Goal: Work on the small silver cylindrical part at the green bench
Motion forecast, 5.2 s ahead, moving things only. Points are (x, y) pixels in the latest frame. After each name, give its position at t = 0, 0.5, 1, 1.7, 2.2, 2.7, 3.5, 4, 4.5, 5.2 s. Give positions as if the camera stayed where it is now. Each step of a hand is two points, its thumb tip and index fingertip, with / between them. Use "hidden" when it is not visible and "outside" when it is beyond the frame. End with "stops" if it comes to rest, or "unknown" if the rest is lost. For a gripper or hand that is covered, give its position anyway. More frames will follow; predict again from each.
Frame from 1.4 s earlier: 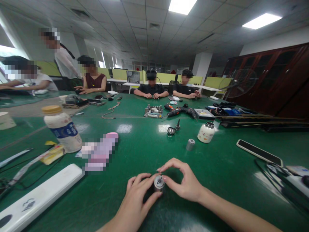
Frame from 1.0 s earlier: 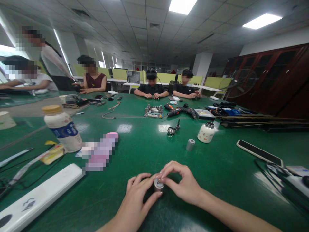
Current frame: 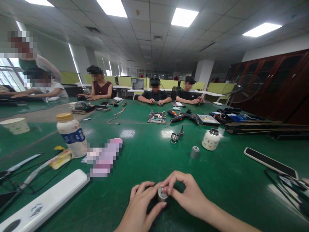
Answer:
right hand: (163, 189)/(168, 194) (162, 194)/(164, 192) (173, 187)/(180, 182) (163, 187)/(175, 192) (162, 191)/(172, 190) (162, 190)/(169, 191) (164, 186)/(170, 190) (178, 196)/(183, 187) (163, 188)/(171, 192) (163, 190)/(165, 187)

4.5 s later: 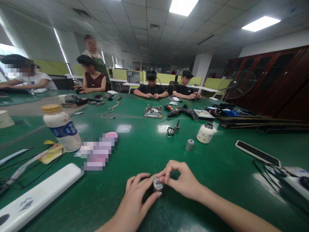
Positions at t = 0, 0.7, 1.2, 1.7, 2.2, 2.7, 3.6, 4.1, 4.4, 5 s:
tiny black screw: hidden hidden hidden hidden hidden (162, 172) hidden hidden hidden (167, 182)
right hand: (158, 179)/(166, 183) (158, 181)/(160, 178) (172, 186)/(178, 178) (157, 179)/(169, 182) (159, 182)/(165, 180) (165, 176)/(174, 173) unknown

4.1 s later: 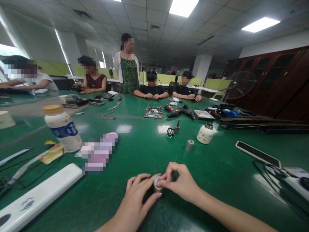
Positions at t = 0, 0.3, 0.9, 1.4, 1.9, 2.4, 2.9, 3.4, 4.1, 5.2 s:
tiny black screw: hidden hidden (168, 182) (161, 173) hidden hidden hidden hidden hidden (159, 180)
right hand: (155, 184)/(168, 184) (158, 183)/(162, 183) (169, 187)/(174, 178) (163, 173)/(175, 174) (157, 179)/(167, 182) (158, 181)/(168, 183) (174, 190)/(179, 179) (158, 181)/(170, 185) (159, 180)/(173, 184) (159, 178)/(172, 183)

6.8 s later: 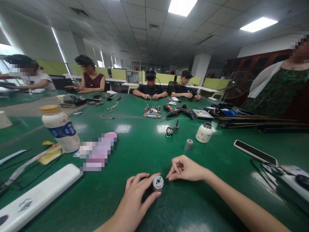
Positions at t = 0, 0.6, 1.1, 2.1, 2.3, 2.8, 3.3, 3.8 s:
left hand: (156, 193)/(160, 176) (156, 194)/(161, 175) (156, 194)/(161, 177) (159, 192)/(161, 177) (159, 192)/(161, 179) (159, 192)/(161, 181) (159, 181)/(159, 171) (154, 172)/(156, 169)
right hand: (169, 180)/(178, 174) (155, 179)/(167, 185) (156, 184)/(165, 182) (171, 178)/(176, 184) (161, 182)/(166, 188) (158, 180)/(162, 183) (155, 192)/(155, 177) (155, 192)/(154, 181)

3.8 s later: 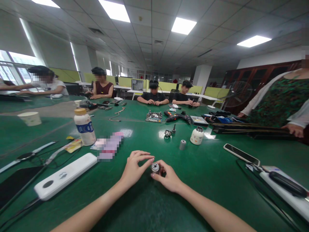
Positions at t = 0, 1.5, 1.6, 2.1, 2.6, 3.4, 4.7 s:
left hand: (152, 160)/(154, 159) (152, 160)/(154, 159) (148, 160)/(149, 159) (153, 162)/(154, 162) (155, 166)/(157, 166) (144, 163)/(145, 157) (145, 163)/(146, 155)

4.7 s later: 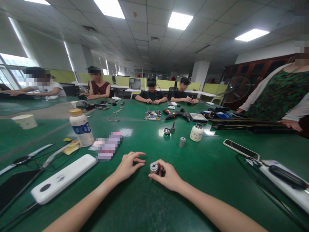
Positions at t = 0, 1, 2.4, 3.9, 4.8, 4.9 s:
left hand: (144, 162)/(146, 154) (154, 162)/(154, 153) (155, 172)/(154, 159) (155, 173)/(155, 165) (150, 166)/(152, 158) (152, 165)/(154, 159)
right hand: (150, 178)/(152, 169) (150, 177)/(153, 169) (157, 172)/(152, 162) (153, 163)/(151, 163) (154, 168)/(155, 163) (151, 175)/(153, 165)

